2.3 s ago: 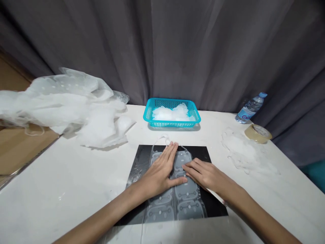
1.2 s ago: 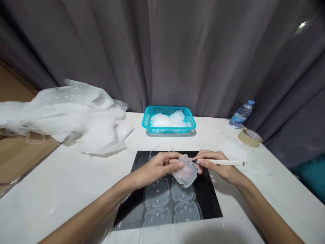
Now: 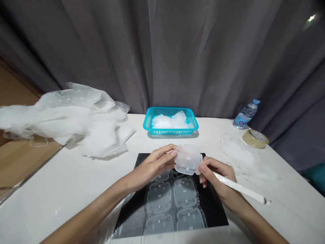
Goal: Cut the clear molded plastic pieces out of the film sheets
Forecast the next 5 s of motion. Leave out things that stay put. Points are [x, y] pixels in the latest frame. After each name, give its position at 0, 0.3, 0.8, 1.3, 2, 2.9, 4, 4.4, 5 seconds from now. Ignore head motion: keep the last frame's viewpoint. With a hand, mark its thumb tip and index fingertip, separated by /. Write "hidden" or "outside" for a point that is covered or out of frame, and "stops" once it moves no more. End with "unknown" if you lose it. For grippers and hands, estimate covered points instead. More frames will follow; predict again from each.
white craft knife: [235, 186] [232, 182] [227, 182] [222, 182] [207, 186] [197, 184] [180, 189] [182, 195] [208, 137]
clear molded plastic piece: [187, 159] [188, 159] [186, 161] [185, 166] [176, 170] hidden hidden hidden hidden
clear molded plastic piece: [161, 176] [161, 176] [161, 176] [161, 176] [161, 176] [161, 176] [161, 176] [161, 176] [192, 133]
left hand: [180, 152]/[187, 155] [180, 152]/[188, 155] [182, 160]/[183, 156] [182, 166]/[178, 169] [174, 167]/[169, 172] [157, 189]/[161, 171] [160, 190]/[160, 164] [160, 189]/[161, 162] [160, 188]/[153, 154]
right hand: [199, 166]/[198, 177] [200, 165]/[199, 175] [198, 164]/[197, 172] [196, 167]/[195, 172] [192, 169]/[188, 164] [180, 179]/[180, 179] [163, 191]/[163, 191] [164, 190]/[165, 192] [189, 136]/[183, 137]

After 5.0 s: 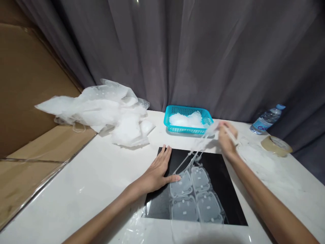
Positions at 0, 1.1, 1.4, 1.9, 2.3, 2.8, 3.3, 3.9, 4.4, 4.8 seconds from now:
white craft knife: [230, 136] [225, 168] [222, 170] [222, 170] [230, 169] [216, 190] [217, 195] [216, 193] [214, 195] [213, 196]
clear molded plastic piece: [212, 131] [193, 173] [191, 175] [192, 175] [186, 178] [187, 176] [186, 176] [188, 176] [189, 177] [187, 175]
left hand: [179, 178]/[172, 147] [169, 153]/[166, 153] [190, 181]/[188, 181] [184, 177]/[185, 183] [184, 175]/[181, 176] [183, 175]/[179, 178] [182, 179]/[184, 179] [182, 178]/[185, 174] [179, 177]/[185, 179] [180, 175]/[181, 174]
right hand: [210, 132]/[203, 134] [207, 162]/[200, 167] [202, 166]/[195, 170] [203, 167]/[198, 167] [217, 155]/[200, 160] [198, 174]/[195, 178] [198, 177]/[195, 177] [202, 175]/[197, 172] [199, 180]/[195, 175] [200, 177]/[196, 175]

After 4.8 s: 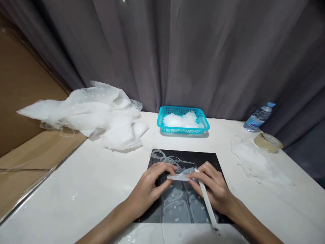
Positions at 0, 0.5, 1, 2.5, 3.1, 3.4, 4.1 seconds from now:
white craft knife: [206, 197] [205, 130] [222, 178] [218, 199] [237, 132] [247, 153] [221, 170]
clear molded film sheet: [186, 195] [184, 193] [178, 188] [180, 186] [179, 185] [178, 187] [179, 192]
clear molded plastic piece: [180, 177] [194, 121] hidden hidden hidden hidden hidden
clear molded plastic piece: [190, 173] [190, 173] [190, 173] [190, 173] [218, 123] [213, 146] [195, 185]
left hand: [172, 177]/[174, 177] [179, 200]/[175, 162] [172, 186]/[176, 153] [192, 194]/[191, 163] [191, 194]/[185, 156] [190, 185]/[184, 167] [188, 176]/[195, 185]
right hand: [193, 178]/[188, 177] [198, 120]/[198, 124] [203, 169]/[200, 169] [200, 190]/[197, 193] [230, 125]/[228, 121] [228, 141]/[226, 133] [203, 171]/[198, 170]

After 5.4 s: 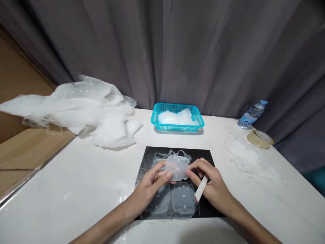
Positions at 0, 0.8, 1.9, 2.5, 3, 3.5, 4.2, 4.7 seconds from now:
white craft knife: [202, 187] hidden [181, 187] [182, 200] [185, 199] [180, 196] [185, 203] [183, 209]
clear molded film sheet: [171, 188] [167, 187] [163, 199] stops
clear molded plastic piece: [177, 168] [191, 118] hidden hidden hidden hidden hidden hidden
left hand: [173, 172]/[179, 167] [162, 177]/[166, 166] [156, 189]/[164, 160] [158, 190]/[165, 155] stops
right hand: [187, 173]/[189, 177] [195, 111]/[194, 120] [162, 188]/[162, 189] [165, 191]/[161, 192] [166, 190]/[166, 191] [163, 191]/[162, 192] [171, 188]/[169, 193] [166, 188]/[158, 184]

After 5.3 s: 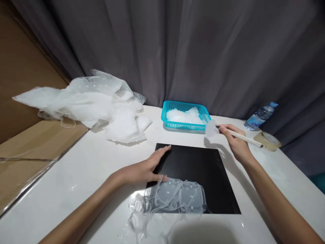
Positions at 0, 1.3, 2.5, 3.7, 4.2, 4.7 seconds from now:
white craft knife: [240, 136] [227, 166] [232, 194] [207, 156] [195, 215] [199, 155]
clear molded film sheet: [176, 197] [180, 195] [180, 195] [173, 191] [172, 190] [177, 180]
clear molded plastic piece: [212, 129] [196, 172] [193, 173] hidden hidden hidden
left hand: [167, 178]/[172, 147] [185, 175]/[185, 180] [183, 164]/[183, 172] [146, 220]/[145, 210] [153, 210]/[149, 202] [178, 160]/[171, 167]
right hand: [221, 126]/[218, 129] [209, 164]/[200, 168] [210, 168]/[203, 177] [203, 137]/[197, 139] [180, 198]/[183, 199] [200, 147]/[200, 150]

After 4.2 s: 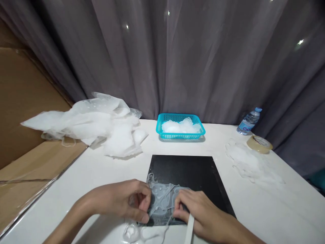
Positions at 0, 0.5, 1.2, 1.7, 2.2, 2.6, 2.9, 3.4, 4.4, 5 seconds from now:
white craft knife: [190, 226] [195, 164] [196, 156] [217, 193] [220, 197] [219, 198] [218, 199] [220, 207] [220, 205] [221, 219]
clear molded film sheet: [168, 201] [173, 191] [178, 180] [181, 174] stops
left hand: [148, 222]/[145, 215] [172, 170]/[167, 178] [174, 157]/[176, 155] [190, 198]/[193, 182] [193, 196]/[193, 184] [193, 211]/[198, 199] [186, 202]/[195, 201] [183, 205]/[195, 201] [179, 208]/[197, 198] [176, 210]/[197, 200]
right hand: [175, 209]/[179, 210] [195, 156]/[196, 159] [198, 149]/[198, 152] [199, 194]/[198, 196] [200, 196]/[200, 197] [198, 198]/[198, 198] [199, 197]/[197, 198] [201, 199]/[202, 204] [201, 200]/[198, 204] [201, 201]/[195, 202]

